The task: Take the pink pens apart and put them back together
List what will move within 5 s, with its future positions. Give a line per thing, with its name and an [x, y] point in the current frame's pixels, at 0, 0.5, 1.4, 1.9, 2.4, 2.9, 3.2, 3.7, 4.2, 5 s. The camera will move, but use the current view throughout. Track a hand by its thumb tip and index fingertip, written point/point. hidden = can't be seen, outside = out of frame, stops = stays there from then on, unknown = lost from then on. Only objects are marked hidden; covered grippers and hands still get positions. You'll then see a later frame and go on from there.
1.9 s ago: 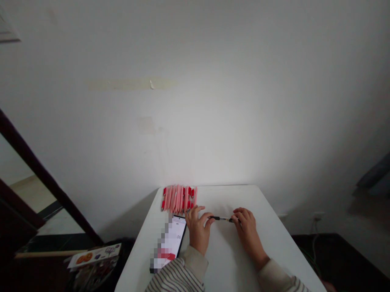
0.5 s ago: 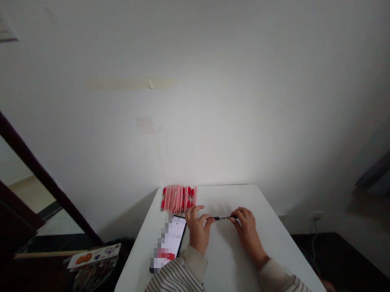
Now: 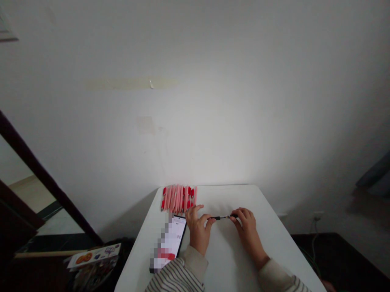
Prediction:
black pen: [225, 217] [225, 217] [229, 214] [235, 214] [237, 216] stops
left hand: [213, 218]/[213, 218] [212, 218]/[212, 217] [217, 221]/[216, 219] [219, 226]/[217, 214] [221, 231]/[219, 217] stops
right hand: [231, 217]/[231, 215] [231, 218]/[232, 215] [236, 211]/[234, 208] [251, 203]/[244, 204] [250, 207]/[247, 211] [251, 206]/[247, 211] stops

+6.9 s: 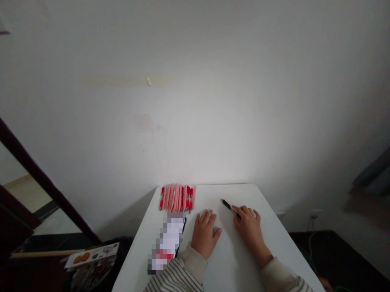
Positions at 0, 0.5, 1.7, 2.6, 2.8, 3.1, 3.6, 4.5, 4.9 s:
black pen: [232, 208] [233, 208] [256, 193] [258, 191] stops
left hand: [219, 229]/[217, 215] [219, 229]/[219, 217] [246, 205]/[246, 197] [247, 204]/[246, 197] [247, 203]/[246, 195] [246, 201]/[246, 193] [243, 197]/[243, 191] [244, 199]/[244, 192] [242, 200]/[241, 194]
right hand: [238, 215]/[232, 207] [241, 215]/[234, 209] [260, 199]/[256, 195] [261, 197]/[259, 193] [262, 197]/[259, 193] [261, 197]/[260, 193] stops

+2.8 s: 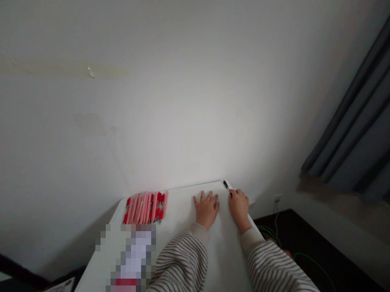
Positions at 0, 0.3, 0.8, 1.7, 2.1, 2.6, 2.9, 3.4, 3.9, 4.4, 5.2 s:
pink pen: [166, 204] [166, 204] [166, 204] [166, 204] [166, 204] [166, 204] [166, 204] [166, 204] [166, 204] [164, 205] [186, 206]
left hand: [219, 203]/[218, 195] [218, 201]/[218, 193] [215, 198]/[216, 191] [216, 199]/[216, 192] [215, 201]/[214, 195] [209, 208]/[209, 200] [196, 210]/[195, 203] [170, 218]/[171, 213] [160, 218]/[160, 209] [160, 217]/[158, 209] [173, 214]/[174, 214]
right hand: [232, 194]/[230, 191] [231, 195]/[231, 191] [233, 196]/[231, 192] [233, 196]/[232, 193] [233, 197]/[232, 193] [232, 197]/[233, 195] [226, 196]/[226, 191] [198, 209]/[195, 204] [196, 213]/[193, 208] [196, 213]/[193, 209] [199, 209]/[196, 201]

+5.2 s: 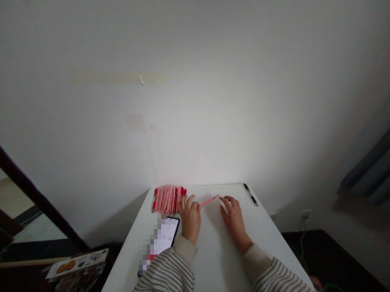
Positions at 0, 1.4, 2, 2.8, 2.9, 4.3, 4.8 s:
pink pen: [208, 202] [211, 208] stops
right hand: [223, 206]/[220, 198] [220, 206]/[218, 205] stops

